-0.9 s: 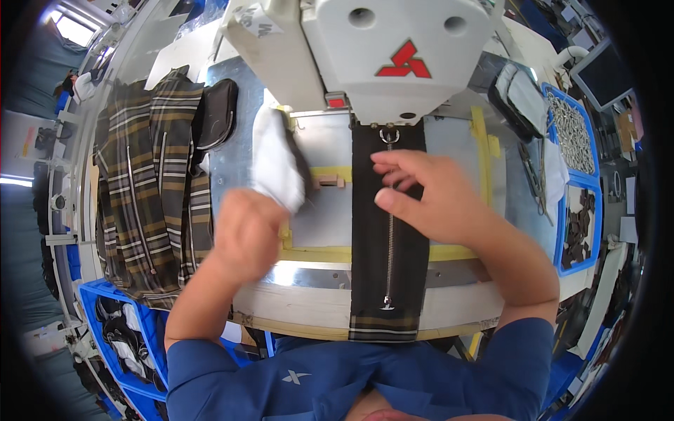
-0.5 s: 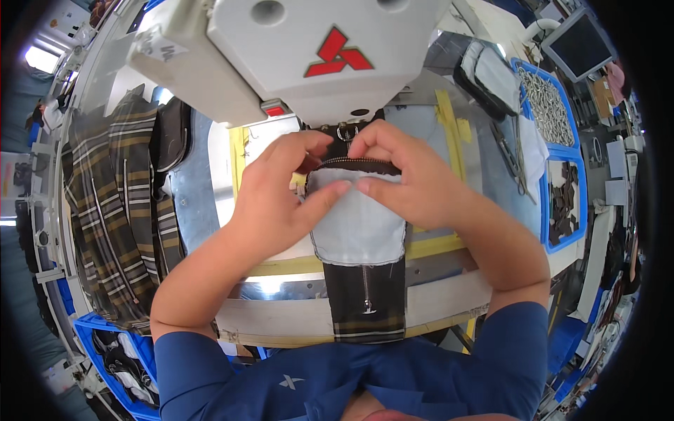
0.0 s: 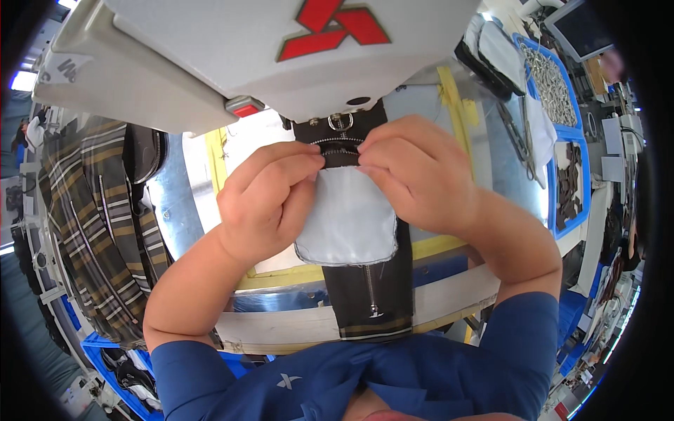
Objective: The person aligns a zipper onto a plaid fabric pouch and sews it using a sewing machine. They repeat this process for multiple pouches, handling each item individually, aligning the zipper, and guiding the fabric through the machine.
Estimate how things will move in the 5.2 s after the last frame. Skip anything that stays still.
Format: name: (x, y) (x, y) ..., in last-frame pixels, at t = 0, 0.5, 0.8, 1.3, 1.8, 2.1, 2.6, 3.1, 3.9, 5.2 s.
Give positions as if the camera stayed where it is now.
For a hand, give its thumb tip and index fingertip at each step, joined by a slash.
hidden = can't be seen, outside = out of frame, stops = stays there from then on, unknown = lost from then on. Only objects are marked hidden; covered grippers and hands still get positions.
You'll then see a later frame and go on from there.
small zippered pouch with white lining: (345, 206) (343, 217) (344, 219) (345, 221) (345, 221) (346, 207) (353, 177) (340, 175) (351, 166) (376, 159)
left hand: (306, 168)/(314, 155) (328, 179)/(326, 166) (327, 180)/(327, 168) (328, 180)/(327, 171) (326, 180)/(326, 171) (319, 158)/(314, 153) (310, 122)/(288, 129) (293, 120)/(292, 101) (308, 116)/(292, 100) (321, 126)/(306, 112)
right hand: (368, 168)/(365, 160) (374, 178)/(356, 162) (364, 176)/(354, 160) (353, 173)/(353, 164) (353, 170)/(354, 166) (352, 150)/(358, 150) (365, 105)/(371, 109) (344, 101)/(358, 100) (348, 100)/(363, 97) (374, 101)/(379, 99)

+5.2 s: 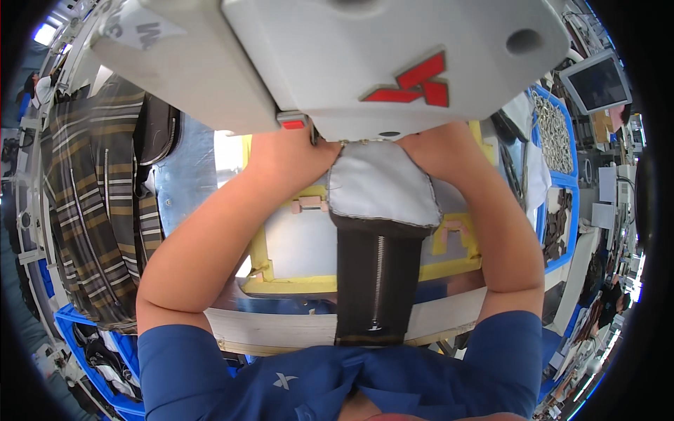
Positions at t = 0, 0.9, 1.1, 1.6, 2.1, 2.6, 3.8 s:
small zippered pouch with white lining: (382, 182) (382, 188) (382, 187) (366, 185) (368, 182) (362, 178) (374, 180)
left hand: (336, 142)/(323, 125) (338, 238)/(369, 171) (330, 232)/(373, 167) (320, 221)/(343, 172) (324, 220)/(349, 174) (319, 226)/(343, 176) (340, 230)/(362, 197)
right hand: (391, 127)/(395, 125) (388, 129)/(394, 133) (384, 129)/(398, 133) (374, 128)/(372, 125) (384, 127)/(370, 115) (376, 135)/(365, 110) (394, 129)/(400, 131)

